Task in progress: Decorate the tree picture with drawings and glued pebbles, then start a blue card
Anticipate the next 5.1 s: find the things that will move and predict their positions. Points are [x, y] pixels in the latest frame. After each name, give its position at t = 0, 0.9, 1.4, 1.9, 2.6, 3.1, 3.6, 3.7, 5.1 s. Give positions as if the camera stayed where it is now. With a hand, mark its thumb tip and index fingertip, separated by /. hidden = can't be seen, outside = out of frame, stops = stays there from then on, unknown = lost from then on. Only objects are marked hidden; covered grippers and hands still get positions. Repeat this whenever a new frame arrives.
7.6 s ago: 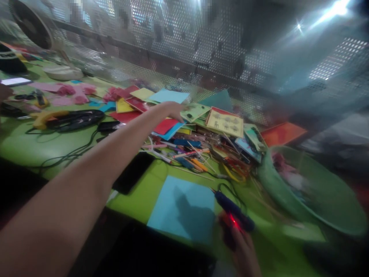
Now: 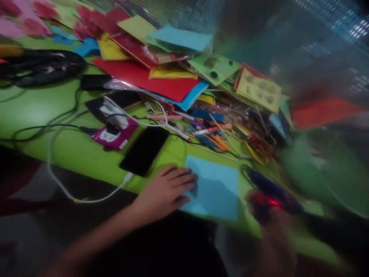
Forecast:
blue hot glue gun: [272, 193] [246, 177] [233, 169] [218, 166] [215, 165] stops

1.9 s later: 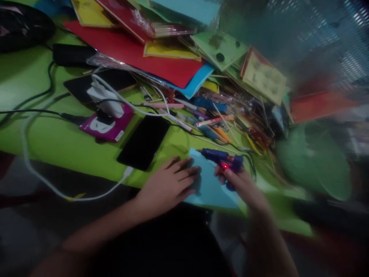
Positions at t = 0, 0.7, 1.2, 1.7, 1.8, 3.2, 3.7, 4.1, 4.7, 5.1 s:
right hand: [222, 169]/[216, 175] [216, 167]/[214, 173] [215, 166]/[215, 174] [216, 167]/[217, 175] [217, 167]/[218, 175] [215, 167]/[218, 176] [226, 170]/[225, 178] [225, 169]/[223, 176] [224, 168]/[224, 179] [220, 168]/[221, 177]

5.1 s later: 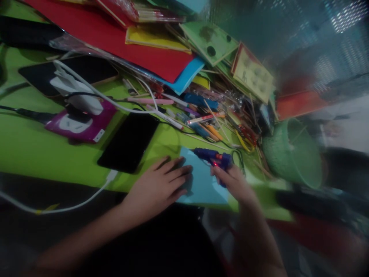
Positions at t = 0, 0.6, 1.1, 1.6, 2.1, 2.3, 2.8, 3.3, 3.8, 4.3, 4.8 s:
blue hot glue gun: [214, 158] [220, 159] [220, 160] [231, 162] [226, 161] [224, 161] [224, 161] [231, 163] [230, 163] [232, 164] [234, 165]
right hand: [212, 167]/[213, 175] [217, 168]/[218, 178] [216, 168]/[218, 178] [228, 171]/[220, 174] [222, 169]/[220, 178] [221, 169]/[221, 179] [220, 169]/[222, 179] [228, 171]/[227, 181] [227, 172]/[229, 182] [229, 172]/[229, 182] [232, 172]/[225, 176]

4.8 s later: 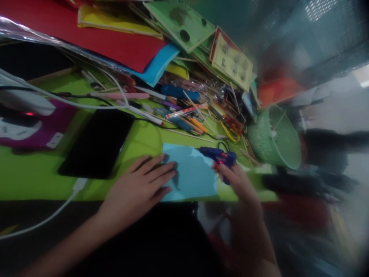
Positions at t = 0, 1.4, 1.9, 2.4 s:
right hand: [217, 164]/[212, 168] [220, 165]/[220, 174] [220, 165]/[216, 172] [224, 168]/[215, 173]

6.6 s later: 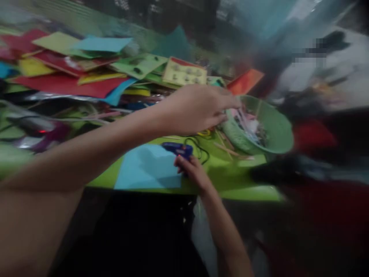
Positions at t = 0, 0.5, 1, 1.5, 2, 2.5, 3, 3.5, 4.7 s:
blue hot glue gun: [179, 149] [173, 150] [168, 151] [170, 152] [172, 152] [172, 152] [173, 152] [180, 152] [185, 152]
small clear plastic bag: [241, 115] [225, 106] stops
left hand: [213, 118]/[223, 108] [116, 189]/[129, 175] [113, 185]/[126, 175] stops
right hand: [167, 160]/[167, 168] [169, 155]/[171, 165] [161, 157]/[171, 169] [164, 158]/[172, 169] [166, 159]/[174, 170] [167, 159]/[174, 170] [167, 159]/[174, 170] [175, 160]/[182, 170] [181, 159]/[184, 168]

